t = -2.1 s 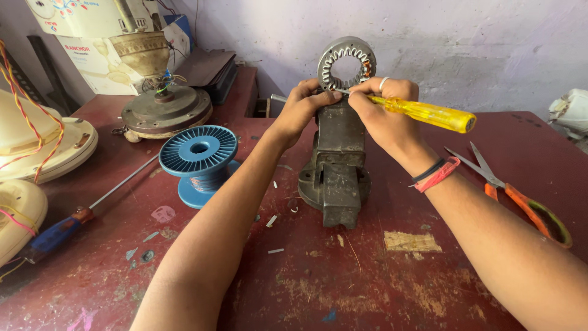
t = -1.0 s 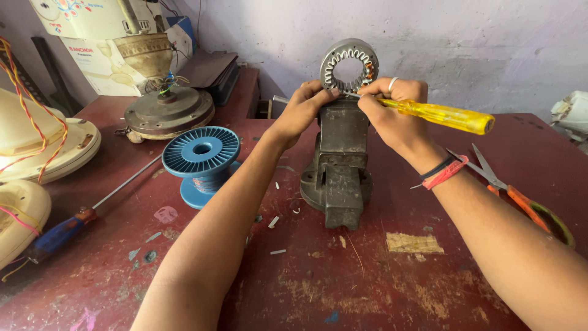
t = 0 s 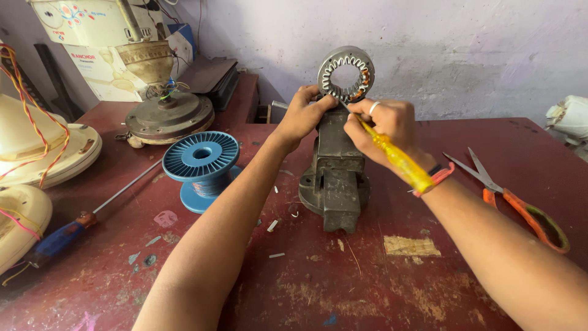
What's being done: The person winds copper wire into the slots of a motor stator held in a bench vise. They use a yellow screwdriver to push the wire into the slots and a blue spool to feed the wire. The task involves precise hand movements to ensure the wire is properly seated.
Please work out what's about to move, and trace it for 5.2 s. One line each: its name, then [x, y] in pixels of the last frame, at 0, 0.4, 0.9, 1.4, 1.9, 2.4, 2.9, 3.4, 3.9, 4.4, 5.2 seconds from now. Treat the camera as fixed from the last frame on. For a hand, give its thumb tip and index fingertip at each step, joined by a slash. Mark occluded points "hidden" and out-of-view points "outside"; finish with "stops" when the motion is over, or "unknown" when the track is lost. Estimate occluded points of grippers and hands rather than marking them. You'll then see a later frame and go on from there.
yellow screwdriver: [385, 144] [414, 123] [396, 126] [384, 143] [406, 145] [403, 146] [406, 146] [409, 147] [411, 146] [409, 144] [398, 149]
right hand: [353, 113]/[353, 109] [370, 102]/[371, 96] [360, 109]/[363, 100] [355, 115]/[360, 111] [372, 110]/[371, 106] [371, 111]/[373, 110] [373, 108]/[375, 107] [373, 108]/[375, 108] [376, 107]/[378, 106] [373, 107]/[378, 106] [372, 108]/[374, 107]

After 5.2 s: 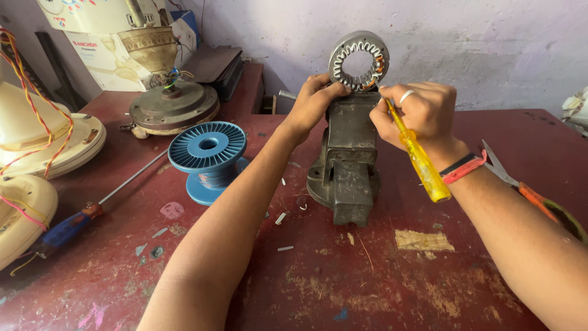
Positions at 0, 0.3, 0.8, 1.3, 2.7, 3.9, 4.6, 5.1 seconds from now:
yellow screwdriver: [410, 141] [418, 131] [423, 135] [415, 128] [402, 94] [403, 92] [406, 142] [408, 135]
left hand: [345, 88]/[351, 91] [344, 88]/[347, 88] [344, 89]/[347, 88] [343, 88]/[347, 86] [366, 65]/[360, 35] [371, 78]/[365, 29] [366, 72]/[368, 30] [366, 75]/[369, 29]
right hand: [383, 98]/[385, 97] [385, 93]/[389, 93] [385, 92]/[388, 89] [383, 89]/[386, 86] [371, 68]/[372, 52] [374, 60]/[380, 41] [382, 89]/[388, 90] [380, 84]/[387, 86]

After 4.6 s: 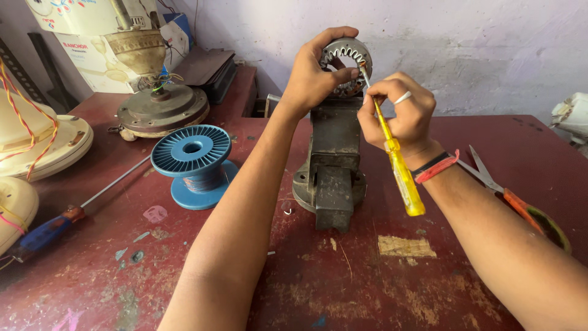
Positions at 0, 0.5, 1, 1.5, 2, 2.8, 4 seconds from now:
yellow screwdriver: [392, 147] [395, 140] [389, 146] [391, 145] [402, 136] [413, 85] [390, 97]
right hand: [369, 94]/[374, 95] [368, 89]/[374, 91] [367, 99]/[370, 96] [367, 98]/[372, 97] [393, 73]/[393, 67] [362, 68]/[360, 45] [359, 68]/[368, 39]

